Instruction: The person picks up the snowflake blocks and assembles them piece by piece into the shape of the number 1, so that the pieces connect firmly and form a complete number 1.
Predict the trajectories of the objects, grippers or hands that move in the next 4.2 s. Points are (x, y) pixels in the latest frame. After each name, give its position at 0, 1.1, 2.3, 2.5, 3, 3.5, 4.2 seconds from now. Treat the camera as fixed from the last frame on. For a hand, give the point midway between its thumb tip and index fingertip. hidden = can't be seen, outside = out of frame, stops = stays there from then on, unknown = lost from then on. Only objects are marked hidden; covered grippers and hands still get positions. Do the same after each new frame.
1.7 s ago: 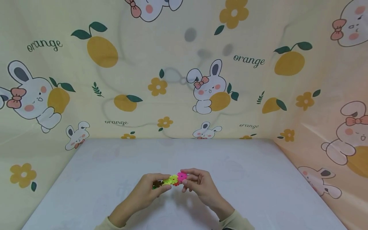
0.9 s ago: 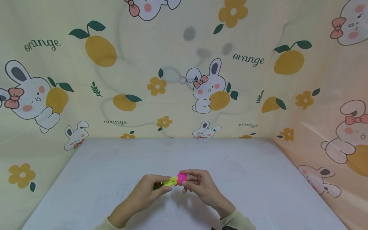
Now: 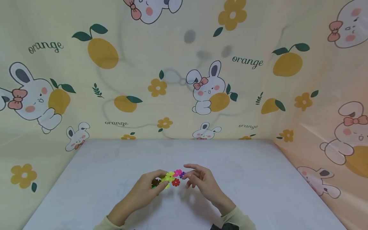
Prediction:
purple snowflake block: (182, 175) (183, 177) (189, 174) (188, 169) (187, 165) (185, 167) (184, 171)
right hand: (188, 169) (185, 178) (191, 169) (190, 166) (190, 163) (188, 166) (185, 171)

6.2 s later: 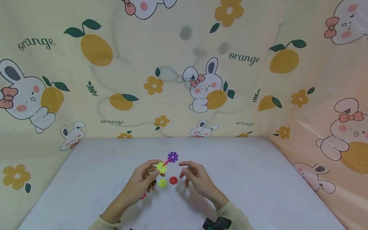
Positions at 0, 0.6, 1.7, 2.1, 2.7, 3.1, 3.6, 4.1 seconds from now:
multicolored snowflake block chain: (161, 169) (160, 169) (159, 170) (157, 169) (157, 168) (158, 168) (159, 170) (158, 176)
pink snowflake block: (167, 162) (166, 162) (163, 163) (161, 162) (160, 161) (162, 162) (163, 164) (161, 170)
purple snowflake block: (173, 157) (171, 156) (168, 156) (165, 155) (164, 154) (166, 156) (168, 157) (166, 164)
red snowflake block: (174, 180) (174, 180) (174, 180) (174, 180) (173, 181) (174, 182) (178, 166) (177, 165)
right hand: (183, 167) (183, 168) (181, 167) (176, 170) (175, 181) (177, 179) (180, 164) (180, 162)

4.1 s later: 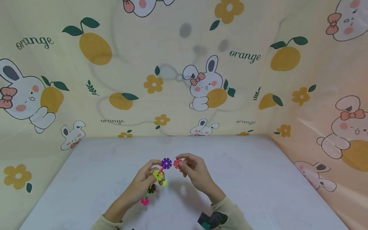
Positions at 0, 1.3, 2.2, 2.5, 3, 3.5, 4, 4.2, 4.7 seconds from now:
multicolored snowflake block chain: (158, 175) (155, 176) (152, 176) (150, 176) stops
purple snowflake block: (166, 164) (166, 168) (165, 167) (164, 168) stops
right hand: (180, 161) (179, 160) (178, 162) (177, 162) (177, 165) stops

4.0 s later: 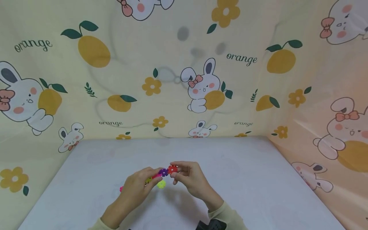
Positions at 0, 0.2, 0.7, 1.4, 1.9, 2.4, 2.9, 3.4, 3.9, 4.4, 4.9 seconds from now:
pink snowflake block: (156, 176) (156, 176) (156, 176) (149, 171) (150, 172) (150, 172) (150, 171) (150, 172) hidden hidden hidden
purple snowflake block: (163, 172) (163, 172) (163, 172) (157, 167) (157, 168) (157, 169) (158, 168) (157, 170) (154, 172) (155, 174) (155, 175)
red snowflake block: (173, 169) (172, 169) (171, 170) (165, 165) (166, 166) (166, 166) (165, 166) (165, 167) (161, 168) (161, 170) (162, 171)
neon yellow snowflake block: (162, 184) (162, 184) (162, 184) (162, 184) (162, 186) (166, 190) (172, 184) (173, 170) (173, 166) (171, 167) (170, 168)
left hand: (166, 174) (166, 174) (165, 174) (159, 169) (160, 169) (160, 170) (160, 169) (160, 170) (160, 169) (163, 172) (163, 173)
right hand: (173, 169) (173, 169) (173, 167) (167, 176) (163, 188) (166, 191) (173, 180) (176, 167) (176, 163) (174, 165) (172, 167)

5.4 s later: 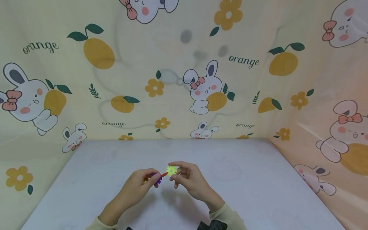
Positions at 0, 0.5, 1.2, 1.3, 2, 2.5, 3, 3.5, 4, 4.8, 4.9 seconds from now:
multicolored snowflake block chain: (146, 180) (146, 181) (146, 181) (146, 181) (146, 181) (146, 181) (147, 181) (150, 183) (155, 188) (168, 182) (169, 183)
purple snowflake block: (158, 178) (156, 177) (156, 177) (156, 177) (156, 177) (156, 177) (157, 177) (160, 177) (167, 177) (178, 170) (179, 170)
red snowflake block: (164, 174) (164, 175) (164, 175) (164, 175) (165, 176) (165, 175) (165, 175) (168, 174) (173, 173) (184, 164) (184, 164)
neon yellow snowflake block: (171, 171) (171, 171) (171, 171) (171, 172) (171, 172) (172, 172) (172, 172) (175, 171) (180, 169) (190, 160) (190, 160)
left hand: (166, 177) (166, 179) (166, 179) (166, 179) (167, 179) (167, 179) (168, 179) (171, 178) (173, 177) (170, 184) (170, 185)
right hand: (173, 170) (172, 171) (172, 172) (172, 172) (172, 173) (173, 173) (172, 172) (170, 169) (174, 166) (186, 158) (186, 158)

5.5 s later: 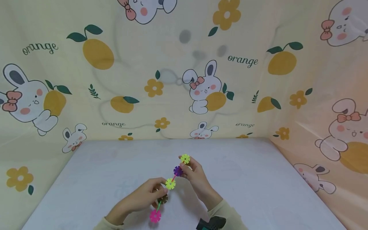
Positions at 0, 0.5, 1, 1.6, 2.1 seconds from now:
multicolored snowflake block chain: (170, 184) (170, 188) (170, 193) (170, 202) (169, 204)
pink snowflake block: (174, 178) (173, 181) (172, 186) (171, 189) (170, 192)
purple snowflake block: (178, 171) (176, 173) (174, 179) (171, 182) (169, 184)
red snowflake block: (182, 165) (178, 168) (175, 172) (171, 175) (169, 179)
neon yellow snowflake block: (185, 159) (180, 162) (176, 166) (173, 168) (170, 172)
left hand: (173, 189) (175, 195) (176, 199) (174, 199) (171, 201)
right hand: (183, 160) (184, 161) (180, 165) (177, 167) (174, 171)

